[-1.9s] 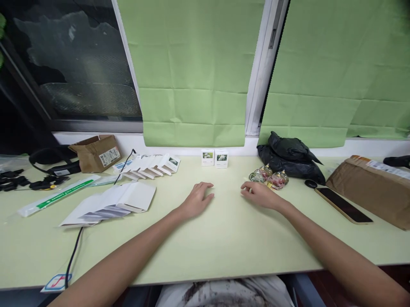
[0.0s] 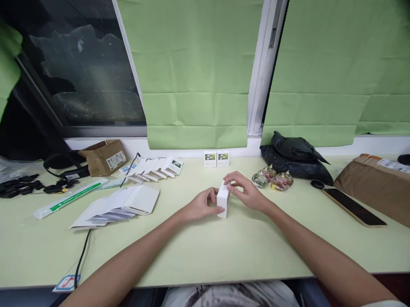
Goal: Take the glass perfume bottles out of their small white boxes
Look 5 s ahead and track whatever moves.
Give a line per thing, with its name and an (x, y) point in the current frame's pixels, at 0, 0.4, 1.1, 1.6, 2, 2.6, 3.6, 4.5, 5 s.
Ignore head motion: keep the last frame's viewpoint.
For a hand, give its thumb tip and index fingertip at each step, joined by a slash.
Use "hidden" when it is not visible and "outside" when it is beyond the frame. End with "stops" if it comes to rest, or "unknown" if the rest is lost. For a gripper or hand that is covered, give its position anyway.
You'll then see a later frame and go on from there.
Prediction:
white perfume box with green flower picture: (223, 200) (220, 196) (219, 192) (219, 196) (216, 196) (219, 198) (216, 193) (212, 195) (199, 184)
plain white inner cardboard sleeve: hidden hidden hidden hidden hidden hidden (222, 189) (228, 193) (231, 192)
right hand: (230, 187)/(225, 185) (228, 189)/(225, 181) (228, 188)/(229, 183) (227, 196)/(222, 187) (227, 193)/(223, 188) (223, 199)/(220, 189) (227, 191)/(224, 197) (235, 192)/(233, 189) (244, 191)/(241, 190)

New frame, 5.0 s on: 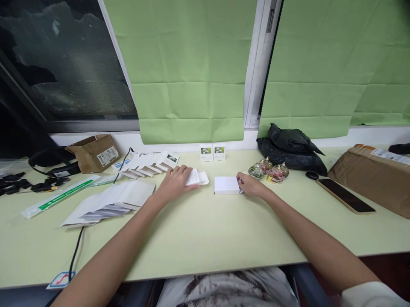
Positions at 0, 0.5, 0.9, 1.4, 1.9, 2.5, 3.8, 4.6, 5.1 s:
white perfume box with green flower picture: (195, 178) (197, 172) (202, 173) (204, 174) (202, 173) (203, 175) (206, 180) (213, 173) (217, 175)
left hand: (200, 186)/(195, 171) (191, 164)/(200, 165) (198, 170)/(203, 167) (201, 174)/(205, 168) (199, 171)/(203, 167) (199, 172)/(205, 168) (203, 173)/(206, 174) (209, 183)/(214, 175) (209, 181)/(215, 174)
right hand: (240, 184)/(237, 183) (219, 181)/(221, 187) (219, 179)/(215, 183) (221, 185)/(216, 184) (222, 181)/(219, 178) (215, 187)/(216, 183) (219, 184)/(216, 184) (226, 179)/(224, 180) (227, 176)/(226, 179)

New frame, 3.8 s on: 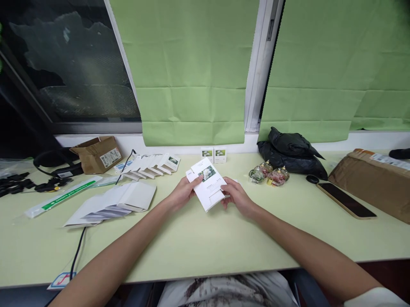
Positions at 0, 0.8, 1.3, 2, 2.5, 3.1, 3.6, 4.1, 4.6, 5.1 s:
white perfume box with green flower picture: (207, 182) (215, 175) (218, 178) (216, 185) (217, 178) (180, 162) (182, 161) (178, 159) stops
left hand: (204, 176)/(207, 176) (210, 186)/(215, 178) (210, 184)/(216, 177) (206, 178)/(211, 177) (211, 180)/(208, 173) (182, 161)/(176, 154) (188, 171)/(188, 168) (188, 171)/(184, 167) (190, 166)/(189, 164) (219, 193)/(217, 174)
right hand: (220, 187)/(217, 187) (226, 181)/(225, 182) (228, 179)/(226, 182) (227, 178)/(226, 184) (230, 171)/(230, 175) (231, 172)/(228, 172) (230, 174)/(227, 174) (231, 175)/(228, 176) (234, 177)/(233, 180) (239, 176)/(236, 173)

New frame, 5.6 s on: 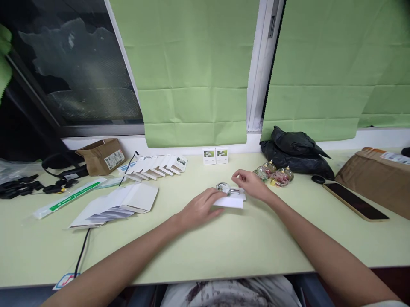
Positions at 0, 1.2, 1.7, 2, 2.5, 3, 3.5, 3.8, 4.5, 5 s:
plain white inner cardboard sleeve: (229, 200) (203, 183) (213, 188) (213, 186) (211, 188) (212, 188) (166, 199) (150, 201) stops
left hand: (221, 210)/(227, 196) (196, 174)/(197, 171) (208, 182)/(204, 182) (209, 187)/(202, 181) (212, 185)/(217, 182) (211, 186)/(213, 187) (165, 195)/(161, 195) (148, 195)/(144, 186) (153, 208)/(161, 204) (206, 200)/(208, 187)
right hand: (232, 179)/(232, 180) (233, 177)/(230, 173) (220, 187)/(219, 179) (220, 188)/(220, 177) (220, 187)/(220, 178) (221, 185)/(222, 187) (221, 185)/(223, 183) (221, 187)/(220, 185) (227, 184)/(225, 187) (238, 191)/(240, 187)

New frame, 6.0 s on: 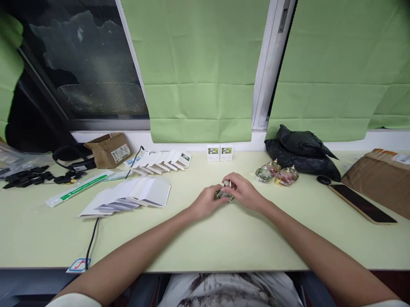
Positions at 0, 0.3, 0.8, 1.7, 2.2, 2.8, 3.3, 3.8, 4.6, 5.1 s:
round greenish glass perfume bottle: (225, 194) (225, 194) (224, 192) (217, 200) (217, 199) (215, 186) (218, 188) (219, 192) (220, 192) (222, 195)
clear perfume bottle cap: (227, 183) (234, 172) (235, 187) stops
small clear nozzle piece: hidden (226, 185) (225, 184) (223, 187) (234, 175) (242, 186) (244, 188) (244, 190) stops
left hand: (231, 198)/(229, 197) (230, 199)/(226, 197) (229, 197)/(227, 194) (221, 189)/(220, 202) (221, 189)/(219, 201) (217, 184)/(217, 182) (220, 188)/(219, 184) (222, 190)/(221, 187) (222, 191)/(222, 188) (225, 196)/(225, 192)
right hand: (223, 188)/(224, 186) (232, 173)/(231, 170) (236, 190)/(231, 186) (228, 191)/(221, 191) (241, 178)/(233, 177) (245, 187)/(244, 190) (245, 179)/(248, 184) (246, 191)/(248, 191) (248, 185)/(249, 187) (240, 187)/(244, 191)

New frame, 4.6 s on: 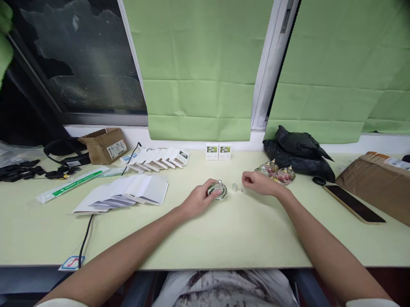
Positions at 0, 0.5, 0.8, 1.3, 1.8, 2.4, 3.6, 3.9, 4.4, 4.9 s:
round greenish glass perfume bottle: (218, 191) (220, 194) (220, 196) (222, 198) (224, 201) (238, 204) (279, 181) stops
left hand: (220, 190)/(220, 187) (223, 194)/(223, 190) (223, 196)/(223, 193) (225, 200)/(226, 196) (227, 213)/(225, 197) (212, 184)/(217, 193) (215, 188)/(217, 197) stops
right hand: (245, 184)/(246, 186) (238, 186)/(242, 190) (239, 188)/(240, 192) (241, 196)/(242, 200) (237, 199)/(237, 202) (245, 207)/(245, 201) (279, 182)/(282, 180) (275, 180)/(280, 178) (242, 192)/(239, 186) (242, 192)/(241, 191)

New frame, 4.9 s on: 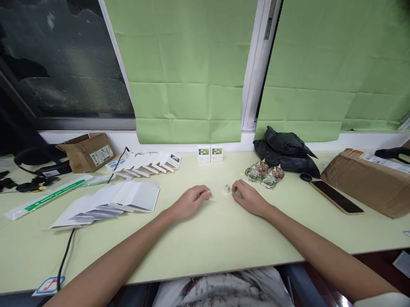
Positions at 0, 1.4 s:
right hand: (235, 193)/(234, 192) (266, 191)/(259, 181)

